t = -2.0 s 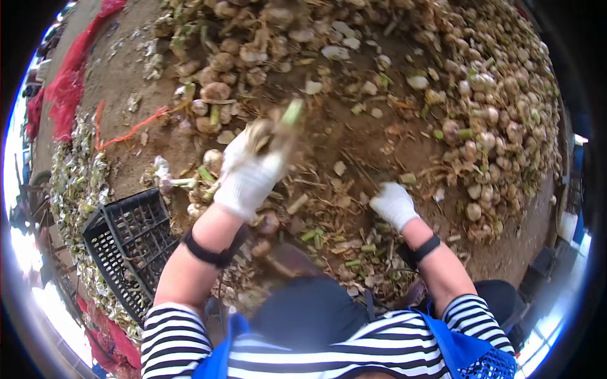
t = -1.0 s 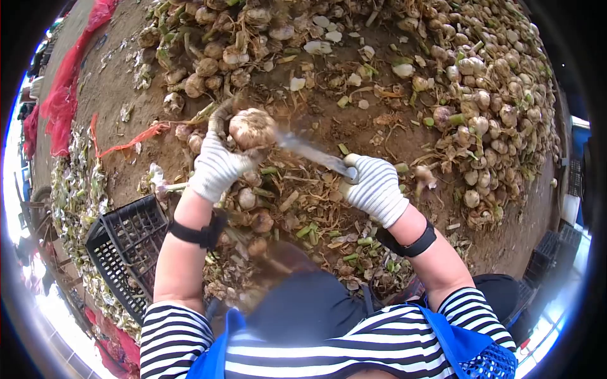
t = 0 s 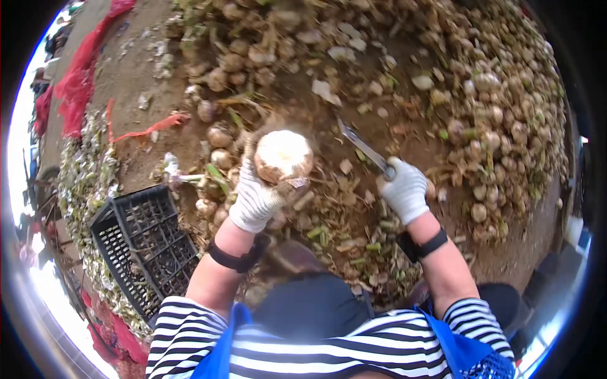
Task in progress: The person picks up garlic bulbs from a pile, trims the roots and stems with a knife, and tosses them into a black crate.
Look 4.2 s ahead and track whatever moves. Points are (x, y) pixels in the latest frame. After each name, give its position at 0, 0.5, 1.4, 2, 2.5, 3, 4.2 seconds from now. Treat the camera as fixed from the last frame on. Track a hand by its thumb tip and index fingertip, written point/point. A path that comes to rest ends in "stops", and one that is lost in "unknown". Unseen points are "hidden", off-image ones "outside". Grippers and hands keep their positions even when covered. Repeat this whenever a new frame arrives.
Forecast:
broad-bladed knife: (365, 149) (354, 162) (348, 183) (381, 154) (305, 168) (362, 156) (385, 156)
garlic bulb: (284, 156) (280, 152) (314, 105) hidden hidden hidden hidden
garlic bulb: (193, 93) (193, 93) (193, 93) (198, 69) (284, 140) (306, 164) hidden
left hand: (274, 158)/(297, 143) (296, 181)/(280, 123) (289, 85)/(322, 69) (224, 102)/(212, 74) (300, 171)/(291, 129) (309, 169)/(307, 141) (249, 98)/(225, 89)
right hand: (386, 176)/(387, 167) (359, 186)/(362, 185) (352, 215)/(354, 209) (376, 193)/(376, 186) (345, 185)/(350, 178) (386, 180)/(389, 172) (377, 191)/(378, 185)

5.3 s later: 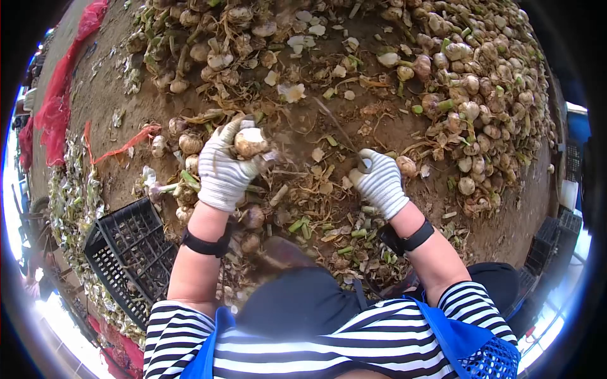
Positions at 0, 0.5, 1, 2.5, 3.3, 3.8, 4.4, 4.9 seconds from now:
broad-bladed knife: (340, 128) (334, 141) (329, 152) (317, 164) (312, 150) (304, 145) (331, 150) (323, 173)
garlic bulb: (250, 142) (282, 154) (344, 49) hidden hidden hidden hidden hidden
garlic bulb with green stem: (239, 120) (239, 120) hidden (278, 179) (276, 176) (258, 159) (241, 148) (241, 158)
left hand: (277, 154)/(252, 122) (279, 164)/(284, 140) (249, 62)/(266, 34) (303, 183)/(287, 159) (274, 171)/(288, 150) (258, 140)/(263, 141) (249, 136)/(255, 139) (252, 160)/(252, 152)
right hand: (356, 167)/(354, 166) (335, 185)/(333, 178) (345, 183)/(346, 174) (343, 182)/(346, 175) (335, 187)/(336, 180) (329, 187)/(329, 181) (342, 185)/(341, 179) (346, 193)/(346, 189)

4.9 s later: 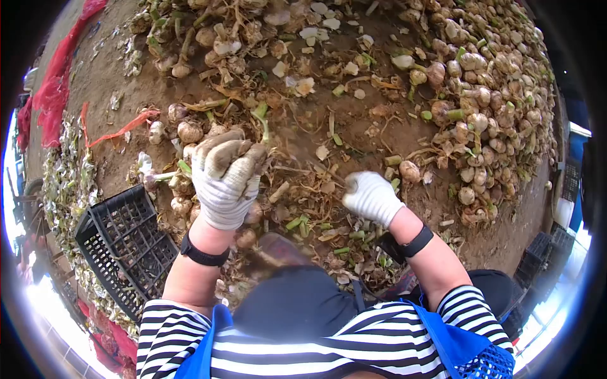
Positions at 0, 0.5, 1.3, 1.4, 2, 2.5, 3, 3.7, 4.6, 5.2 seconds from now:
broad-bladed knife: (327, 172) (356, 146) (266, 169) (263, 172) (343, 124) (314, 166) (336, 157) (348, 146) (261, 183) (348, 137)
garlic bulb: (190, 132) (193, 123) (266, 142) (269, 146) (241, 132) (260, 170) (363, 53) hidden hidden hidden
garlic bulb: (177, 113) (177, 113) (177, 113) (177, 113) (177, 113) (177, 113) (177, 113) (174, 105) (270, 151) (250, 148)
left hand: (257, 158)/(259, 149) (198, 125)/(178, 114) (282, 168)/(292, 142) (287, 172)/(299, 148) (256, 150)/(255, 117) (260, 174)/(260, 150) (293, 65)/(337, 26) (181, 122)/(160, 105) (290, 181)/(282, 153) (253, 159)/(254, 127)
right hand: (350, 195)/(350, 191) (356, 179)/(357, 171) (318, 183)/(319, 170) (316, 182)/(318, 170) (342, 174)/(337, 167) (328, 206)/(325, 193) (337, 196)/(340, 183) (351, 187)/(356, 174) (318, 189)/(318, 176) (356, 175)/(359, 169)

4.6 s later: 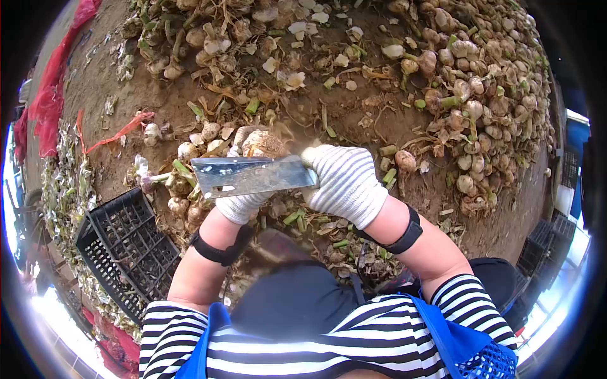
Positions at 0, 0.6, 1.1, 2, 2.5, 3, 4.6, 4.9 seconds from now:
broad-bladed knife: (254, 176) (341, 128) (305, 139) (307, 123) (302, 145) (356, 119) (355, 126) (325, 111)
garlic bulb: (261, 144) (238, 140) (263, 130) hidden hidden hidden hidden hidden
garlic bulb with green stem: hidden hidden hidden hidden hidden hidden (267, 140) (243, 132)
left hand: (283, 173)/(274, 146) (243, 152)/(244, 121) (255, 120)/(253, 113) (238, 134)/(233, 123) (245, 136)/(246, 118) (301, 151)/(322, 130) (295, 157)/(272, 120) (268, 132)/(269, 126)
right hand: (311, 180)/(311, 167) (351, 166)/(353, 160) (309, 182)/(312, 182) (332, 166)/(326, 153) (340, 166)/(336, 160) (362, 162)/(363, 157) (356, 166)/(357, 159) (310, 166)/(313, 163)

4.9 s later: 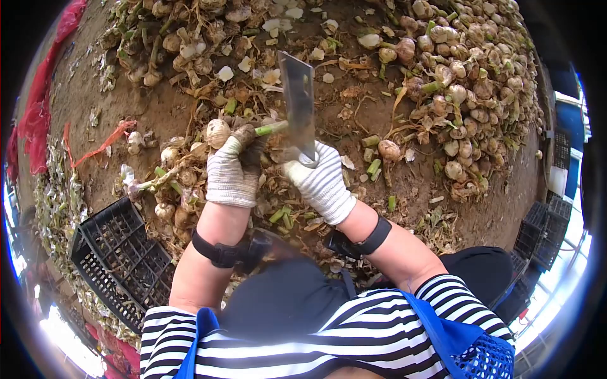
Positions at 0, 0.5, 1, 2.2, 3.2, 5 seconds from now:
broad-bladed knife: (299, 104) (304, 107) (309, 109) (307, 132) hidden (312, 101)
garlic bulb with green stem: (218, 133) (455, 7) hidden hidden hidden hidden
garlic bulb: (136, 142) (136, 142) (149, 110) (254, 186) (331, 67) hidden
left hand: (243, 130)/(244, 124) (258, 109)/(249, 45) (146, 109)/(148, 108) (220, 145)/(250, 142) (296, 103)/(314, 69) (114, 190)/(116, 189)
right hand: (286, 161)/(289, 158) (315, 175)/(314, 171) (315, 152)/(313, 144) (334, 159)/(336, 152) (306, 178)/(305, 172) (315, 152)/(310, 144)

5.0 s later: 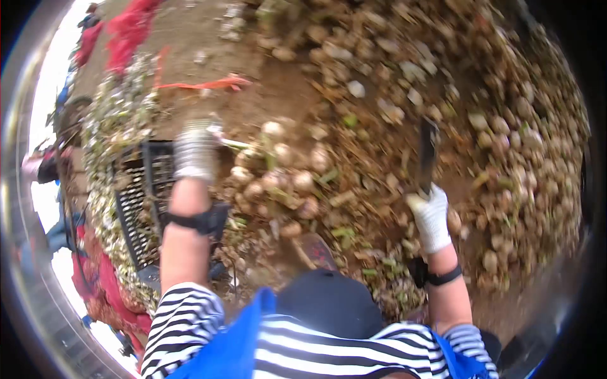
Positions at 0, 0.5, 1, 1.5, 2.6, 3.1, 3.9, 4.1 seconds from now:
broad-bladed knife: (427, 154) (407, 158) (325, 182) (413, 151) (434, 157) (414, 153) (328, 187) (395, 169)
garlic bulb: (272, 131) (277, 110) (330, 152) (337, 155) hidden hidden hidden hidden
garlic bulb: hidden hidden hidden hidden hidden (285, 117) (343, 159) (351, 186)
left hand: (210, 132)/(211, 132) (286, 129)/(266, 103) (342, 178)/(345, 151) (352, 188)/(332, 127) (258, 161)/(253, 121) (291, 119)/(289, 110) (339, 170)/(354, 162) (370, 201)/(368, 157)
right hand: (411, 197)/(409, 188) (405, 198)/(399, 189) (373, 198)/(376, 188) (414, 186)/(419, 183) (415, 191)/(417, 181) (409, 190)/(405, 185) (380, 196)/(383, 189) (410, 193)/(413, 189)

